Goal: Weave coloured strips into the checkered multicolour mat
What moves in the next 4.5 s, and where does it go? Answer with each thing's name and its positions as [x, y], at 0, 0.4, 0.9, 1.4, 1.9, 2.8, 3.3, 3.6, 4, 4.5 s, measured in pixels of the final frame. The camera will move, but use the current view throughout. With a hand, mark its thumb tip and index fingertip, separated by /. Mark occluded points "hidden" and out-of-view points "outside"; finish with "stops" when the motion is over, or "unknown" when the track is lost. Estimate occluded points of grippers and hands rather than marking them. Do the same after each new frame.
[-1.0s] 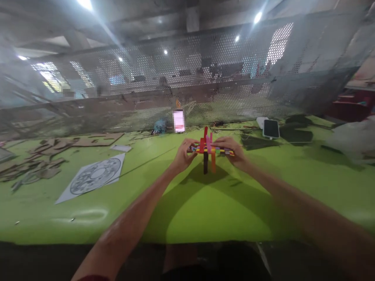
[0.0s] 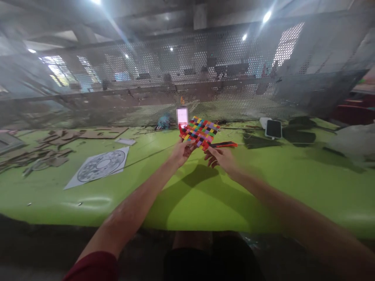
multicolour woven checkered mat: [200, 133] [204, 134] [204, 137] stops
left hand: [195, 141]/[192, 134] [205, 149]/[202, 141] [205, 147]/[204, 142] [207, 148]/[205, 144] stops
right hand: [206, 147]/[206, 155] [212, 145]/[214, 150] [215, 147]/[215, 150] [213, 149]/[219, 145] [216, 149]/[217, 142] [214, 146]/[218, 144] [219, 143]/[219, 140] [219, 147]/[219, 138] [217, 146]/[220, 135] [219, 146]/[220, 142]

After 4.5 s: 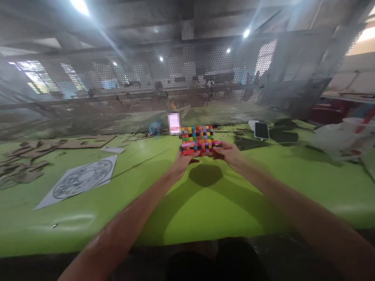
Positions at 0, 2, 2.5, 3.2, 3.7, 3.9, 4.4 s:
multicolour woven checkered mat: [197, 141] [207, 154] [200, 149] [201, 151] stops
left hand: [201, 151]/[199, 148] [201, 153]/[200, 151] [199, 147]/[198, 147] [200, 149]/[200, 147] [196, 144]/[200, 147] stops

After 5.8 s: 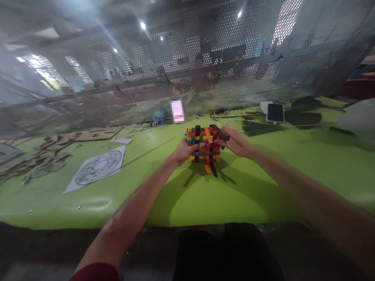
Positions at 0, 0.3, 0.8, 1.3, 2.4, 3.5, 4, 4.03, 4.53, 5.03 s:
left hand: [207, 145]/[204, 141] [209, 145]/[206, 140] [208, 144]/[207, 140] [212, 146]/[210, 139] [212, 144]/[210, 139] [215, 148]/[211, 141] stops

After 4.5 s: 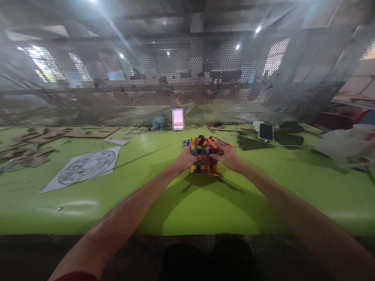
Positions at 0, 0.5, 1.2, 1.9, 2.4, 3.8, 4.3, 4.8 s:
right hand: [210, 154]/[205, 148] [208, 151]/[209, 151] [208, 152]/[214, 154] unknown

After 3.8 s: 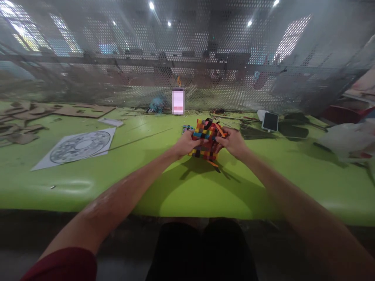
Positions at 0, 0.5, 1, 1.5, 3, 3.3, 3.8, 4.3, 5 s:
left hand: [211, 143]/[208, 139] [210, 144]/[208, 142] [210, 142]/[208, 139] [210, 141]/[208, 138] [208, 133]/[205, 133] [208, 134]/[207, 133] [206, 134]/[204, 133] [208, 134]/[206, 133] [211, 136]/[210, 136]
right hand: [210, 139]/[215, 135] [212, 138]/[212, 137] [210, 137]/[212, 136] [209, 136]/[213, 137] [217, 130]/[222, 128] [215, 133]/[215, 134] [216, 133]/[217, 134] [214, 134]/[216, 134] [209, 137]/[212, 133]

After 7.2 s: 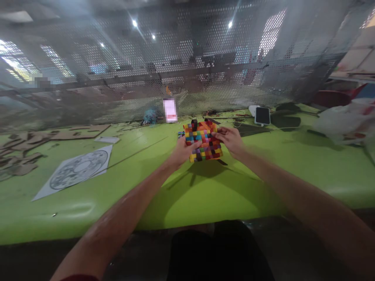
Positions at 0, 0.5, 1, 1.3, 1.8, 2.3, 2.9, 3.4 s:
right hand: [209, 133]/[215, 134] [205, 139]/[201, 137] [205, 139]/[200, 136] [203, 141]/[201, 136] [203, 146]/[203, 140] [207, 141]/[205, 137] [207, 140]/[207, 139] [203, 141]/[210, 141]

